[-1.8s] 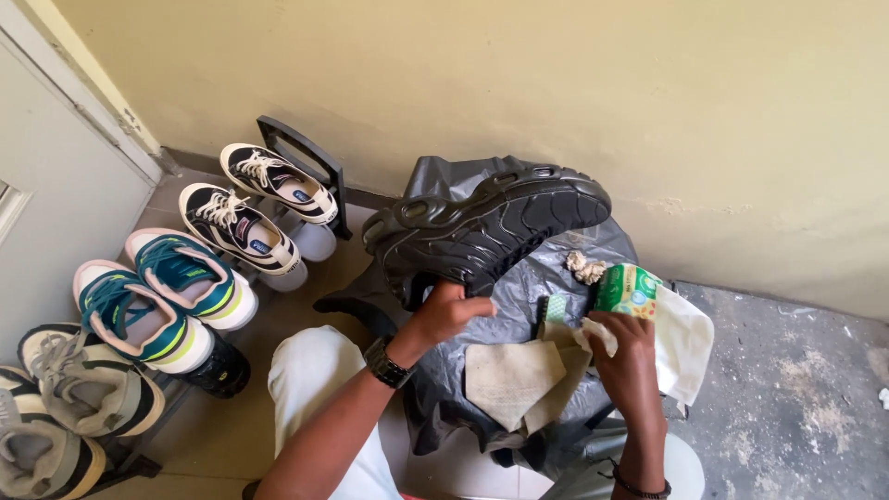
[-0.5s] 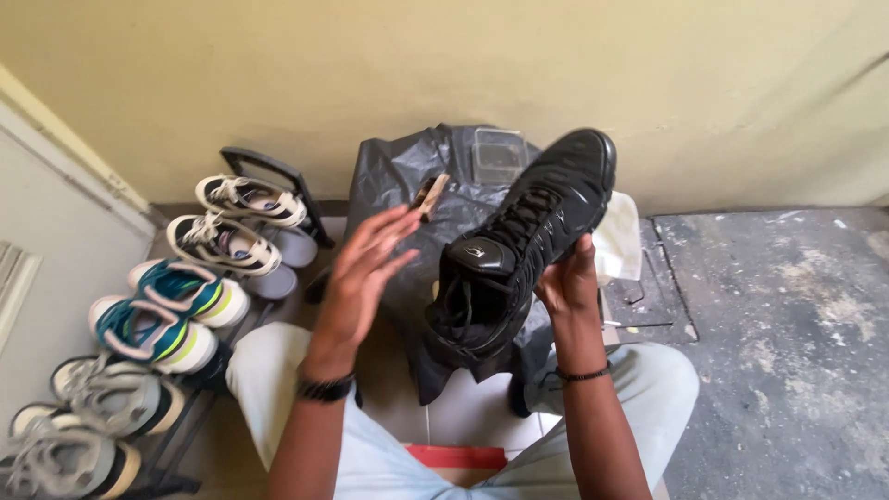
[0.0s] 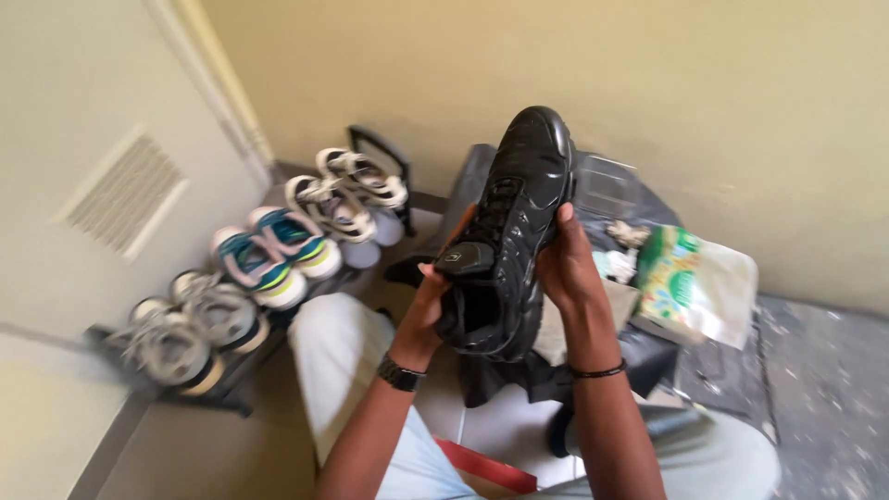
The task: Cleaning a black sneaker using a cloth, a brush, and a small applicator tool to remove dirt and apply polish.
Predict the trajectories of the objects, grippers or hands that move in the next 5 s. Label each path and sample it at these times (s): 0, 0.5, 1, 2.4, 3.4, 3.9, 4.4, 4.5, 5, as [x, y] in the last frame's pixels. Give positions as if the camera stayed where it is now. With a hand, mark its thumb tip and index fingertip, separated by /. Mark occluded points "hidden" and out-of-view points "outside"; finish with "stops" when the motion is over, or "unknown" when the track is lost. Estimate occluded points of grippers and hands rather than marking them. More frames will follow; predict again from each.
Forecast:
black sneaker: [511, 229] [378, 225] [264, 344] [274, 382] [259, 371] stops
left hand: [421, 255]/[485, 209] [336, 272]/[320, 220] [244, 380]/[183, 355] [220, 370]/[206, 372] [203, 368]/[197, 372] [278, 353]/[276, 364] [266, 330]/[262, 330] [269, 327]/[265, 331] [294, 336]/[283, 337]
right hand: [565, 203]/[535, 183] [398, 269]/[413, 207] [279, 367]/[267, 329] [260, 364]/[263, 351] [259, 348]/[265, 342] [341, 306]/[345, 311] [309, 296]/[318, 295] [308, 296]/[316, 295] [305, 300]/[314, 305]

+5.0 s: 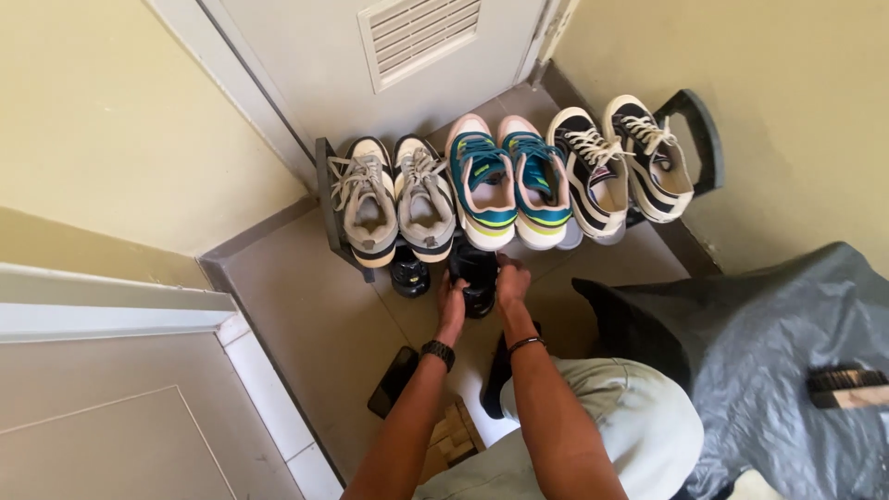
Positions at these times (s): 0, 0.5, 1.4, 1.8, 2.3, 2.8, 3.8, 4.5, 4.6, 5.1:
black sneaker: [476, 278] [461, 341] outside outside outside outside outside outside outside outside
left hand: [468, 277]/[452, 262] [447, 340]/[448, 328] outside outside outside outside outside outside outside outside
right hand: [500, 252]/[500, 258] [478, 303]/[494, 320] outside outside outside outside outside outside outside outside

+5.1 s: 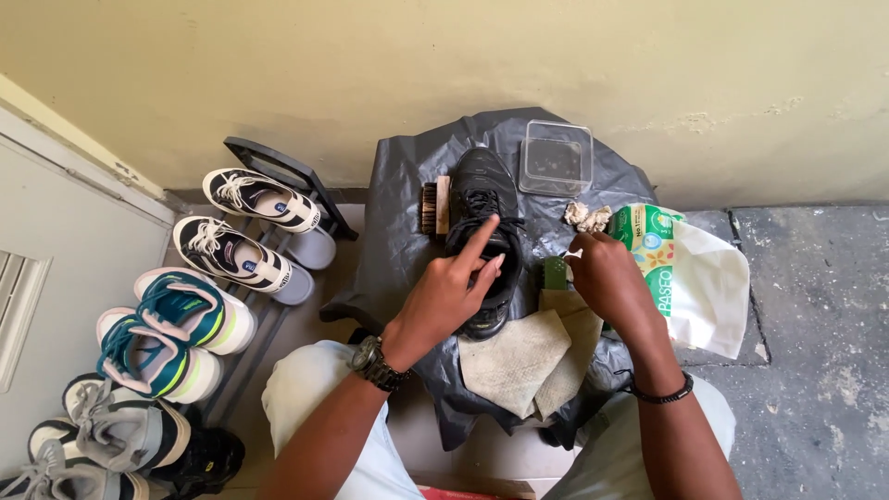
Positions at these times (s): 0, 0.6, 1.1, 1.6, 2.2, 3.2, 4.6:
black sneaker: [485, 233] [485, 234] [496, 214] [538, 189] [528, 195] [551, 226] [488, 259]
left hand: [496, 265]/[498, 214] [504, 286]/[480, 256] [473, 267]/[486, 239] [525, 246]/[516, 219] [475, 233]/[476, 226] [453, 258]/[472, 245] [435, 279]/[456, 269]
right hand: [572, 261]/[569, 254] [507, 267]/[516, 234] [525, 263]/[527, 229] [543, 264]/[555, 241] [514, 276]/[538, 238] [600, 233]/[556, 210] [518, 258]/[496, 254]

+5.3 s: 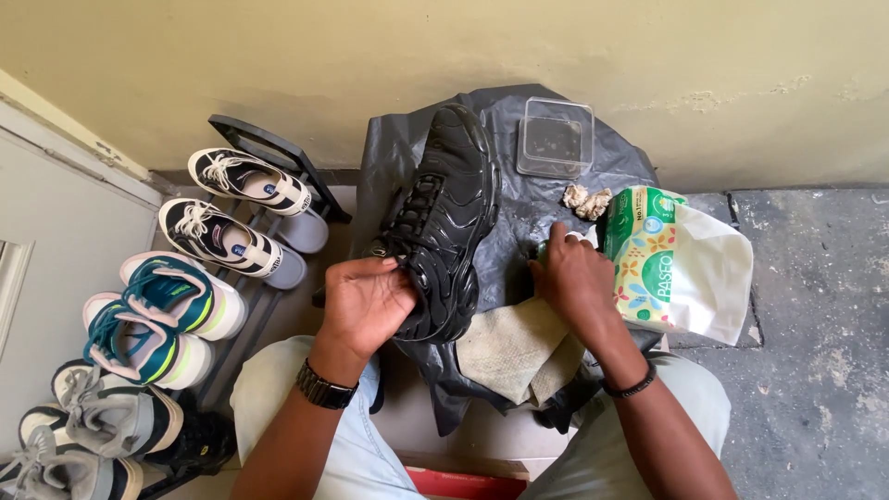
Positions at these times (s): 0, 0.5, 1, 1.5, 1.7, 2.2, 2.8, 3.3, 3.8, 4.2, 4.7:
green brush with white bristles: [536, 253] [574, 217] [587, 204] [607, 159] [616, 114] [592, 124] [574, 136] [573, 138] [581, 135] [598, 135] [564, 183]
left hand: [397, 256]/[413, 237] [392, 257]/[414, 241] [391, 255]/[416, 239] [390, 252]/[409, 242] [391, 249]/[411, 239] [392, 233]/[399, 232] [398, 233]/[403, 231] [398, 236]/[410, 231] [398, 240]/[411, 234] [396, 244]/[407, 241] [379, 244]/[395, 234]
right hand: [530, 272]/[555, 251] [596, 189]/[614, 167] [580, 208]/[579, 186] [609, 197]/[608, 157] [635, 137]/[632, 124] [611, 147]/[601, 134] [592, 155]/[579, 145] [592, 157]/[579, 148] [602, 152]/[590, 143] [616, 151]/[611, 146] [577, 220]/[584, 200]

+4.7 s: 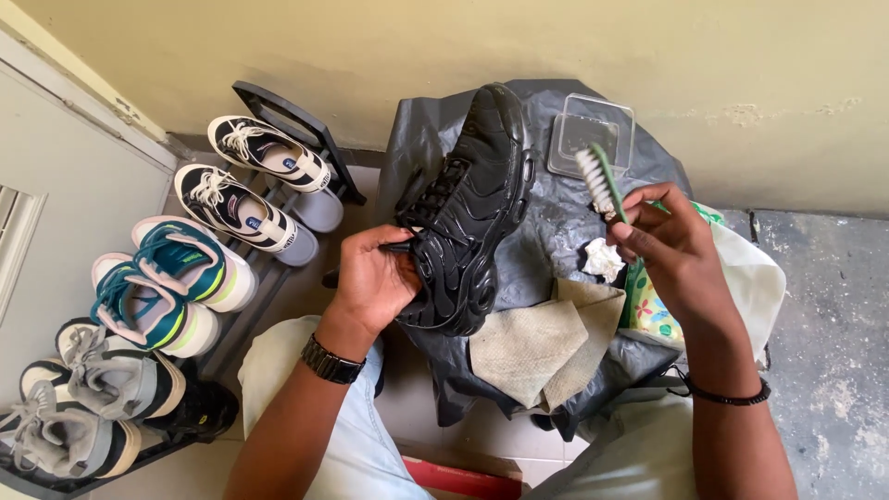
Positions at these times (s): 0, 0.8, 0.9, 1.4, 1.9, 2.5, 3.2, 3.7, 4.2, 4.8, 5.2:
green brush with white bristles: [608, 192] [550, 266] [551, 269] [542, 274] [526, 290] [523, 285] [524, 283] [517, 282] [522, 266] [553, 231] [540, 251]
right hand: [618, 231]/[628, 211] [557, 282]/[564, 266] [559, 283]/[566, 267] [553, 286]/[559, 274] [536, 296]/[537, 289] [533, 295]/[537, 292] [533, 293]/[540, 293] [531, 291]/[535, 288] [533, 281]/[540, 282] [557, 248]/[568, 242] [545, 265]/[554, 262]

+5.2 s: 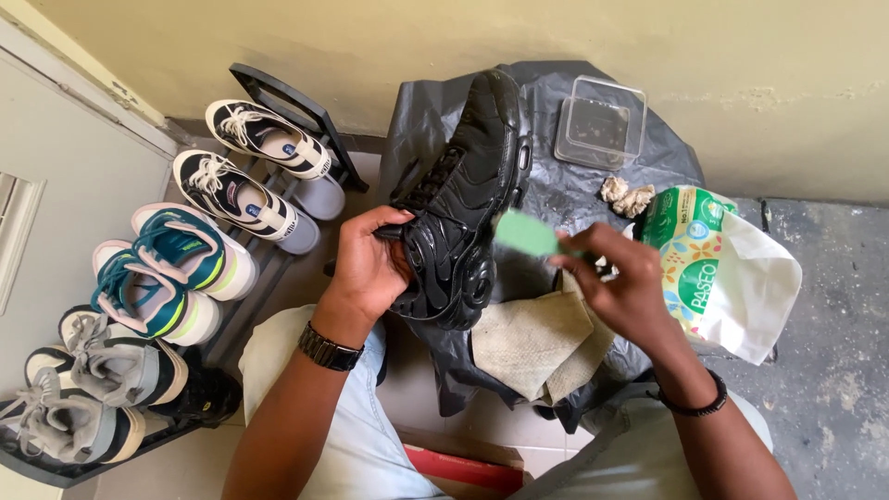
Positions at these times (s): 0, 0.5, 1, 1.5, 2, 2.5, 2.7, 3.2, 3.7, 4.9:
green brush with white bristles: [543, 242] [511, 296] [524, 262] [509, 293] [533, 250] [509, 288] [536, 248] [513, 285] [541, 242] [563, 245]
left hand: [402, 220]/[413, 215] [403, 219]/[413, 215] [405, 221]/[416, 213] [408, 219]/[420, 215] [408, 219]/[420, 215] [408, 219]/[419, 214] [408, 216]/[421, 210] [402, 193]/[431, 195] [389, 180]/[435, 191] [400, 182]/[444, 194]
right hand: [549, 256]/[558, 253] [524, 305]/[530, 308] [538, 275]/[538, 277] [519, 295]/[524, 300] [539, 263]/[541, 257] [518, 288]/[523, 295] [542, 259]/[542, 258] [520, 288]/[523, 292] [547, 255]/[548, 248] [566, 247]/[574, 249]

